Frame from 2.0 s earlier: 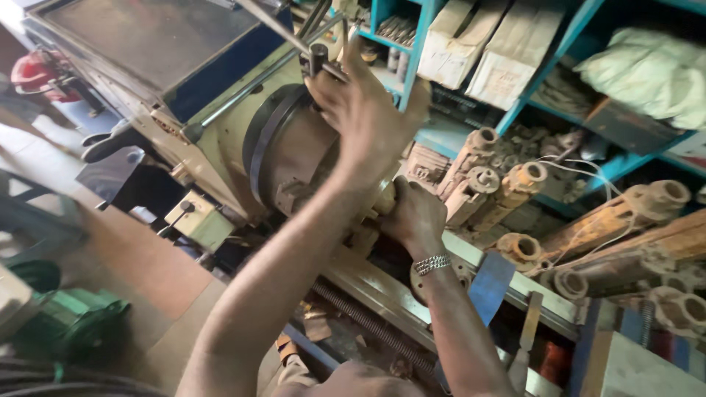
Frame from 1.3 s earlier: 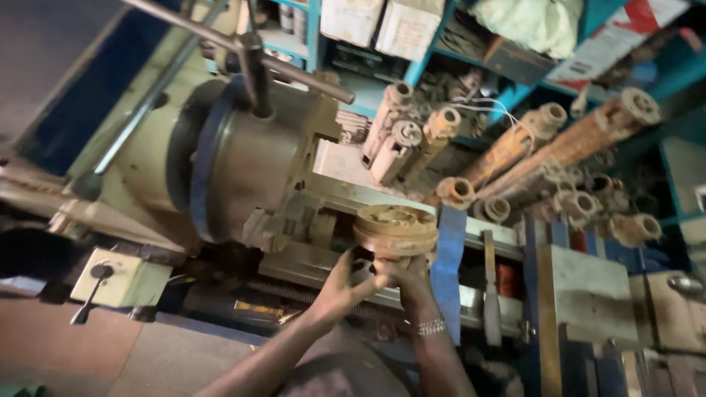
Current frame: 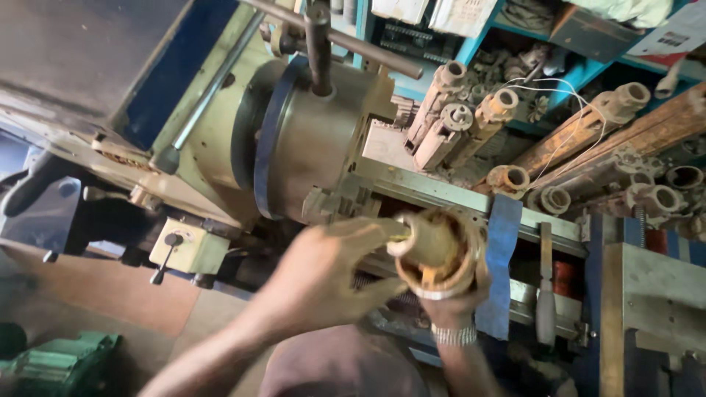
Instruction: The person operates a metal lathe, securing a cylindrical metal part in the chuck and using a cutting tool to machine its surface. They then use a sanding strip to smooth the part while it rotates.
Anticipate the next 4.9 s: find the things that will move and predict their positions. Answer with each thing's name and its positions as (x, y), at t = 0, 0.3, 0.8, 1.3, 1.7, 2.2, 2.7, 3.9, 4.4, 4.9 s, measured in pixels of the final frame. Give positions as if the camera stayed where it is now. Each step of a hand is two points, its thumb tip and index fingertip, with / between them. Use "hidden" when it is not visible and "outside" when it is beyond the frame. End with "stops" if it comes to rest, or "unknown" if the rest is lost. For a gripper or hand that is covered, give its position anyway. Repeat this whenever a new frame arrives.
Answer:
round brass-coloured flanged metal part: (435, 254) (419, 190) (401, 162) (394, 158) (393, 155) (398, 169) (403, 183) (410, 175) (413, 172) (397, 160)
T-handle steel chuck key: (318, 31) (318, 31) (323, 32) (328, 41) (326, 36) (328, 34) (327, 42) (333, 40) (327, 38) (342, 35)
left hand: (400, 289)/(395, 236) (247, 132)/(242, 55) (285, 84)/outside (281, 102)/outside (279, 102)/(309, 1) (296, 100)/(321, 3) (308, 30)/outside (321, 67)/(300, 35) (332, 8)/(324, 45) outside
right hand: (454, 266)/(453, 231) (424, 203)/(431, 193) (398, 179)/(424, 141) (388, 174)/(421, 131) (384, 171)/(419, 128) (411, 176)/(421, 140) (420, 188)/(406, 166) (417, 189)/(401, 171) (412, 193)/(405, 176) (406, 171)/(415, 137)

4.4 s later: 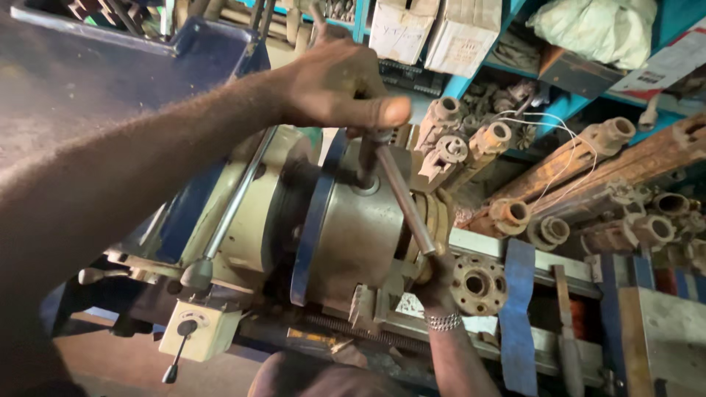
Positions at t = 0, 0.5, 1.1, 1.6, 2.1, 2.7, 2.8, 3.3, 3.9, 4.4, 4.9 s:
round brass-coloured flanged metal part: (434, 225) (427, 228) (429, 255) (416, 234) (425, 223) (431, 221) (431, 220) (431, 221) (442, 227) (431, 232) (427, 250)
T-handle steel chuck key: (378, 141) (376, 117) (356, 225) (303, 356) (308, 341) (324, 320) (326, 320) (318, 325) (338, 337) (316, 266) (336, 206)
steel lathe chuck with blue rim: (351, 229) (351, 229) (374, 238) (338, 216) (350, 218) (370, 233) (372, 235) (355, 218) (352, 220) (356, 215) (375, 222)
left hand: (392, 120)/(362, 134) (415, 53)/(382, 50) (363, 188)/(385, 175) (345, 347)/(340, 365) (346, 332)/(340, 343) (328, 306)/(331, 316) (327, 306)/(331, 316) (288, 315)/(295, 312) (355, 327)/(360, 318) (363, 243)/(354, 216) (411, 184)/(365, 136)
right hand: (436, 249)/(424, 228) (439, 240)/(441, 199) (433, 266)/(442, 192) (431, 238)/(438, 191) (421, 259)/(447, 199) (408, 281)/(442, 215) (409, 282)/(441, 215) (420, 254)/(447, 199) (449, 248)/(453, 203) (453, 217)/(413, 212) (461, 227)/(470, 203)

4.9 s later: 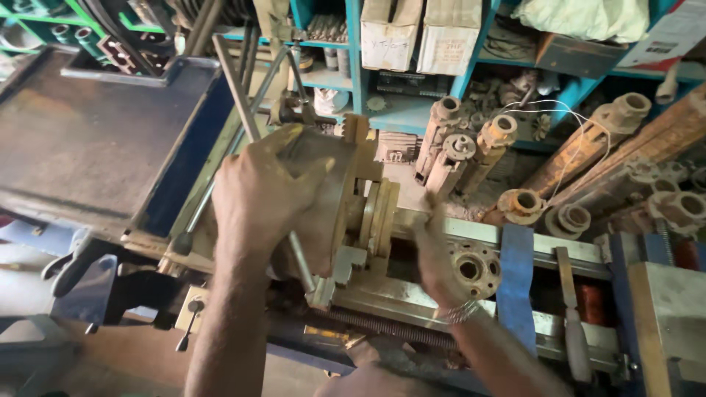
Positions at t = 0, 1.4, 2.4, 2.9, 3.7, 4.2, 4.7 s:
T-handle steel chuck key: (268, 182) (269, 172) (271, 240) (489, 269) (537, 300) (457, 268) (447, 261)
steel lathe chuck with blue rim: (314, 198) (302, 249) (302, 249) (272, 244) (288, 248) (300, 247) (307, 238)
left hand: (329, 160)/(292, 124) (236, 207)/(218, 182) (189, 181)/(202, 162) (292, 211)/(279, 181) (290, 210)/(285, 184) stops
right hand: (416, 206)/(432, 186) (296, 108)/(289, 72) (255, 226)/(263, 224) (503, 257)/(501, 255) (549, 283)/(553, 284) (469, 249)/(468, 263) (447, 247)/(443, 256)

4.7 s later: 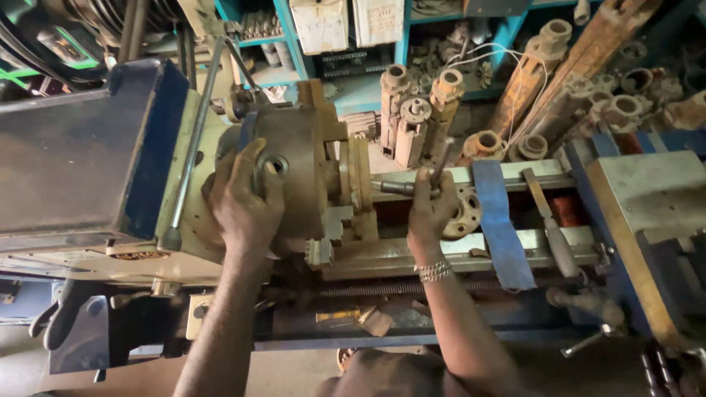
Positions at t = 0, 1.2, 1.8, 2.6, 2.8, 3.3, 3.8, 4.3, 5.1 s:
T-handle steel chuck key: (421, 190) (470, 138) (488, 185) (402, 171) (418, 167) (413, 164) (314, 143) (230, 188) (263, 141)
steel lathe chuck with blue rim: (287, 179) (288, 176) (290, 173) (287, 180) (285, 182) (288, 182) (282, 190) (280, 213) (282, 192)
left hand: (266, 170)/(258, 144) (263, 171)/(258, 145) (261, 168)/(257, 144) (263, 172)/(258, 146) (260, 173)/(255, 148) (262, 169)/(258, 146) (224, 178)/(220, 152) (229, 185)/(218, 166) (205, 254)/(169, 229)
right hand: (418, 177)/(417, 188) (461, 122)/(463, 125) (490, 165)/(488, 172) (405, 151)/(406, 159) (422, 152)/(428, 147) (416, 143)/(417, 145) (318, 149)/(322, 147) (249, 174)/(232, 179) (315, 156)/(342, 128)

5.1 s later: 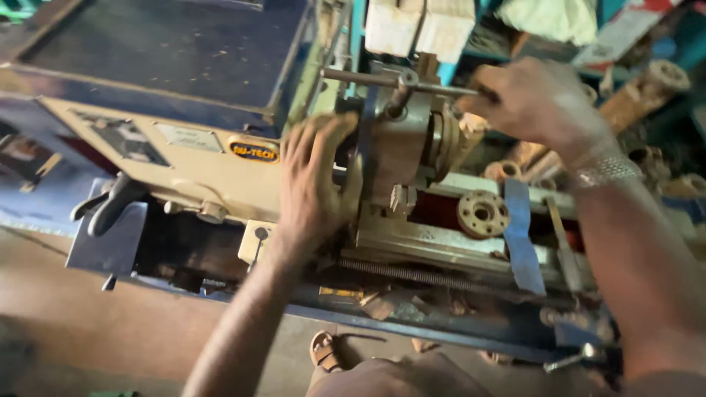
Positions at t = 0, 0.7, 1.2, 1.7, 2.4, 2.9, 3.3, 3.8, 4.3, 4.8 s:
T-handle steel chuck key: (405, 85) (404, 75) (388, 77) (408, 38) (419, 40) (416, 42) (424, 36) (429, 63) (405, 100) (471, 154)
left hand: (353, 159)/(352, 121) (397, 107)/(401, 71) unknown
right hand: (454, 105)/(473, 91) (475, 95)/(502, 103) (457, 95)/(489, 99) unknown

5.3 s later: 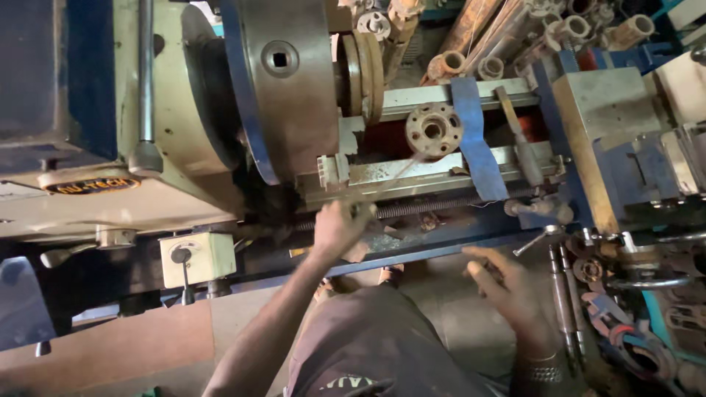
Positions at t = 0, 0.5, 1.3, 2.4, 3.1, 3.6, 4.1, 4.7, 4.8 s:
T-handle steel chuck key: (370, 202) (325, 179) (344, 148) stops
flat metal file with grey handle: (518, 137) (518, 137) (518, 137) (518, 137) (518, 137) (497, 108) (534, 104) (458, 160) (433, 156)
switch lever with black knob: (184, 278) (184, 278) (184, 278) (166, 282) (172, 275) (167, 280) (187, 277) stops
left hand: (373, 208)/(368, 205) (326, 169)/(313, 164) (295, 203)/(291, 208) (203, 266)/(152, 277) (213, 266)/(169, 265) (221, 264)/(154, 274) (293, 270)/(234, 269) (454, 213)/(437, 203) (440, 211)/(428, 202)
right hand: (470, 268)/(464, 252) (438, 300)/(436, 277) (488, 188)/(493, 148) (457, 157)/(465, 132) (447, 169)/(450, 159) (491, 133)/(511, 116) (518, 122)/(518, 113) (485, 106)/(453, 117) (444, 138)/(417, 142)

